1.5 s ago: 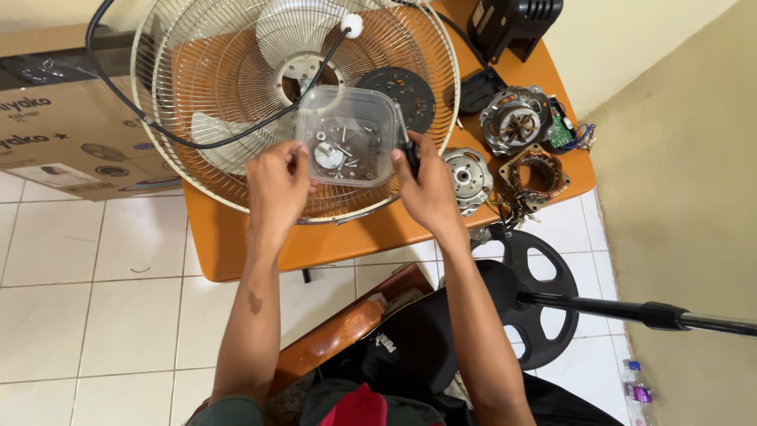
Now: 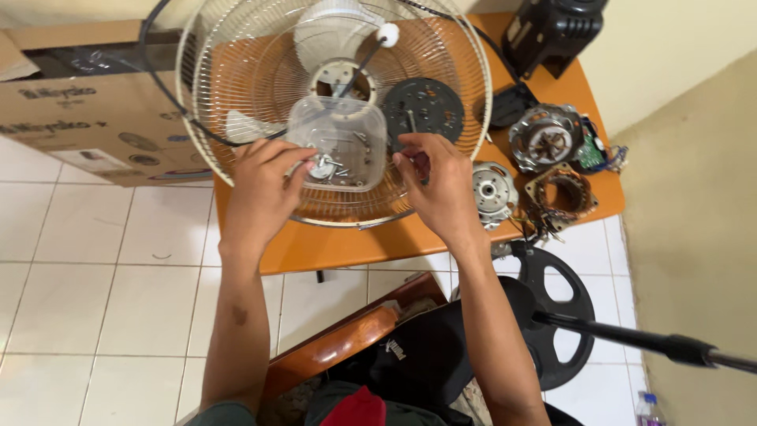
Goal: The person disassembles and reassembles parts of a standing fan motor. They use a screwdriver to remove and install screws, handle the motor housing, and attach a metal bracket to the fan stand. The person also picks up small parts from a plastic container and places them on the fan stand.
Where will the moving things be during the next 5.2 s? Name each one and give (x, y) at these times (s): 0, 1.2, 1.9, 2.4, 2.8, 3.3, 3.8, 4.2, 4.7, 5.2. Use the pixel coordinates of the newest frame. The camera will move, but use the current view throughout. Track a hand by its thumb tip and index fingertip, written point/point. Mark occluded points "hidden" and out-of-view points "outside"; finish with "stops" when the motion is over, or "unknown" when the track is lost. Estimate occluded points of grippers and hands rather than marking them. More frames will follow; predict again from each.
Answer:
clear plastic container of screws: (337, 144) (354, 167) stops
black-handled screwdriver: (415, 142) hidden (471, 193) stops
grey metal disc with pin: (321, 167) (372, 139) (741, 409) outside outside outside outside outside outside outside
grey metal disc with holes: hidden (368, 128) (588, 306) outside outside outside outside outside (722, 414) (734, 425)
left hand: (312, 166)/(314, 153) (356, 138)/(350, 124) (730, 411)/(753, 376) outside/(741, 425) outside outside outside outside outside/(753, 409) outside/(747, 425)
right hand: (398, 158)/(401, 145) (381, 158)/(376, 134) (724, 409)/(729, 392) outside outside outside outside outside outside/(736, 418) outside

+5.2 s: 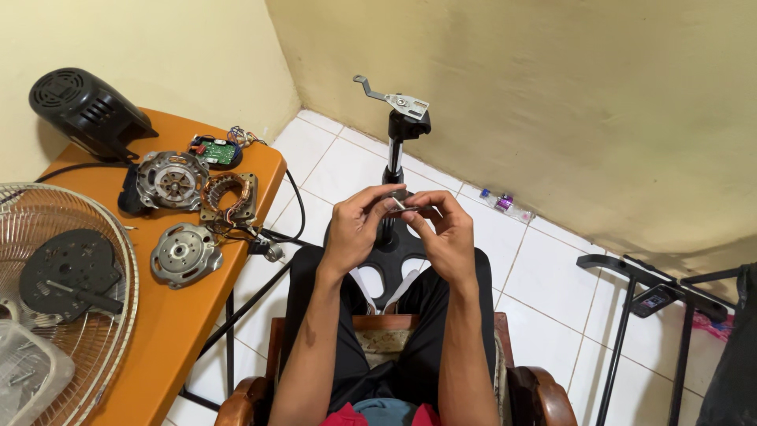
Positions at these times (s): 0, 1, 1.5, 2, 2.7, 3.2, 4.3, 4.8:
grey metal disc with pin: (405, 207) (407, 202) (426, 219) (431, 201) (428, 125) (445, 148) (419, 139) (419, 134)
grey metal disc with holes: (397, 195) (393, 199) (391, 200) (375, 184) (374, 137) (378, 142) hidden hidden
left hand: (393, 202)/(401, 188) (394, 197)/(400, 183) (386, 202)/(391, 182) (378, 183)/(379, 167) (407, 131)/(402, 117) (406, 129)/(400, 114) (412, 148)/(406, 138) (410, 139)/(402, 138)
right hand: (405, 216)/(415, 204) (407, 212)/(411, 200) (431, 220)/(435, 205) (436, 203)/(436, 188) (433, 129)/(432, 129) (448, 148)/(446, 145) (421, 142)/(430, 136) (424, 143)/(433, 130)

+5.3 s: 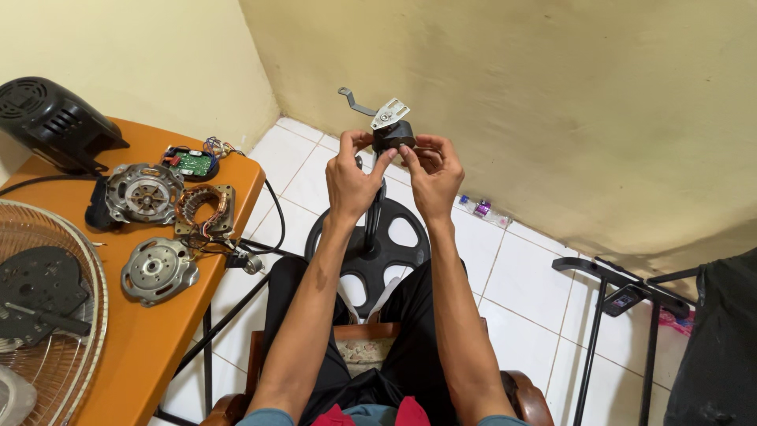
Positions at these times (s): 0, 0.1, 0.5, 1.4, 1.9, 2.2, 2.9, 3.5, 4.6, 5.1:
grey metal disc with holes: (358, 162) (359, 161) hidden hidden hidden hidden hidden (347, 151) (345, 166) (349, 165)
left hand: (392, 147)/(369, 138) (393, 148)/(370, 129) (390, 142)/(371, 125) (387, 145)/(368, 129) (387, 143)/(369, 129) (388, 142)/(371, 130) (357, 155)/(358, 134) (378, 145)/(361, 112) (373, 154)/(355, 131) (365, 161)/(355, 130)
right hand: (405, 148)/(415, 140) (404, 146)/(415, 138) (406, 145)/(412, 138) (401, 145)/(408, 145) (398, 148)/(404, 140) (374, 144)/(400, 133) (373, 140)/(387, 122) (386, 144)/(382, 124) (408, 146)/(422, 123) (356, 168)/(359, 161)

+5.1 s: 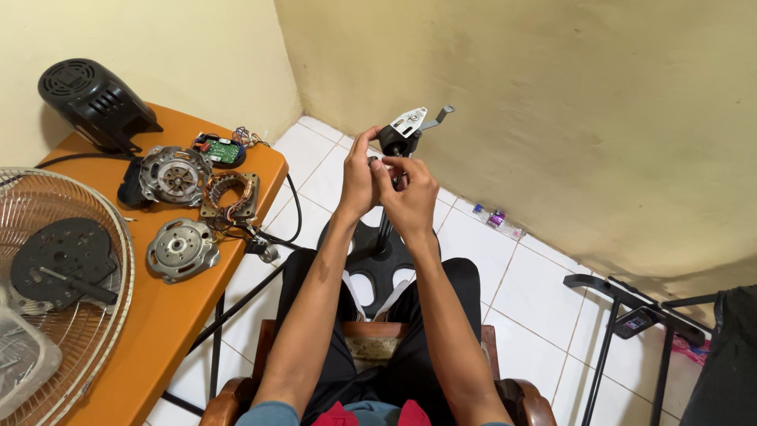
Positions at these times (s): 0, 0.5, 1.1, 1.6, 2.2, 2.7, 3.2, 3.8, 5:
grey metal disc with holes: (374, 162) (371, 171) (406, 124) (395, 106) (388, 111) (361, 135) (364, 154) (366, 161) (364, 163)
left hand: (389, 161)/(381, 130) (389, 181)/(386, 134) (386, 142)/(390, 125) (385, 143)/(387, 125) (383, 110)/(387, 104) (355, 140)/(356, 131) (359, 157)/(355, 145) (376, 173)/(368, 153) (353, 163)/(360, 156)
right hand: (381, 165)/(384, 159) (379, 168)/(376, 161) (420, 123)/(423, 123) (406, 102)/(412, 101) (400, 106)/(406, 106) (402, 141)/(407, 119) (403, 139)/(413, 122) (411, 154)/(411, 123) (405, 149)/(413, 122)

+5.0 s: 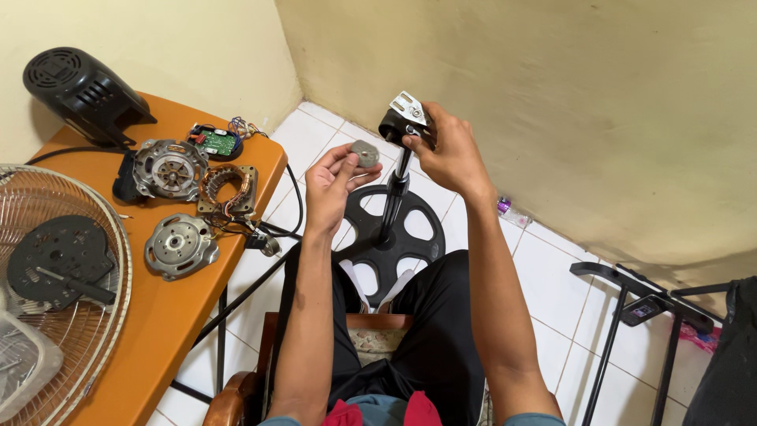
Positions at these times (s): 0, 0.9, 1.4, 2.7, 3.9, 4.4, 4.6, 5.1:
grey metal disc with holes: (364, 154) (351, 170) (375, 161) (388, 132) stops
left hand: (352, 154)/(360, 146) (369, 166)/(354, 138) (371, 167)/(371, 155) (375, 135)/(374, 125) (393, 143)/(379, 122) stops
right hand: (407, 139)/(415, 110) (408, 138)/(416, 108) (407, 138)/(415, 108) (408, 137)/(416, 107) (411, 137)/(419, 107) (411, 137)/(420, 108) (411, 137)/(419, 107) (413, 162)/(417, 112)

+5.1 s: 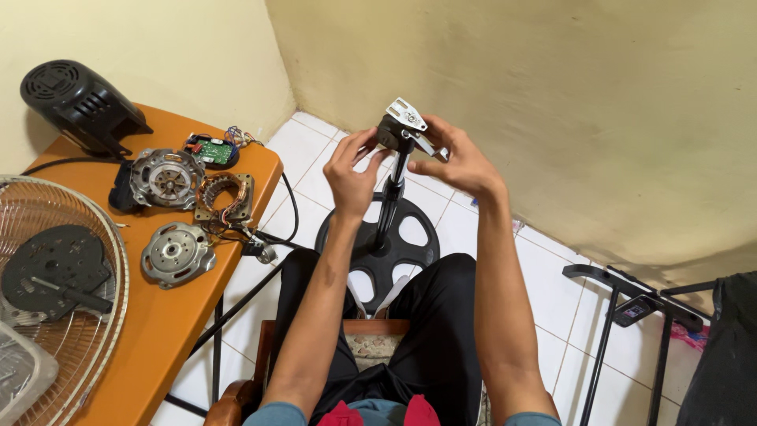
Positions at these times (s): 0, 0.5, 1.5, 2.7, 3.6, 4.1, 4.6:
grey metal disc with holes: (387, 136) (384, 139) hidden (391, 141) (410, 144) (392, 143) hidden
black fan stand with metal bracket: (393, 191) (394, 192) (385, 188) (390, 181) (393, 189) (387, 184) (370, 184)
left hand: (385, 149)/(375, 126) (378, 142)/(382, 110) (388, 151)/(377, 127) (391, 151)/(391, 131) (414, 168)/(401, 138) (387, 146)/(385, 134) (393, 163)/(378, 140)
right hand: (407, 167)/(410, 119) (391, 149)/(406, 118) (404, 144)/(410, 121) (413, 153)/(416, 135) (436, 139)/(428, 126) (416, 153)/(417, 137) (404, 161)/(407, 147)

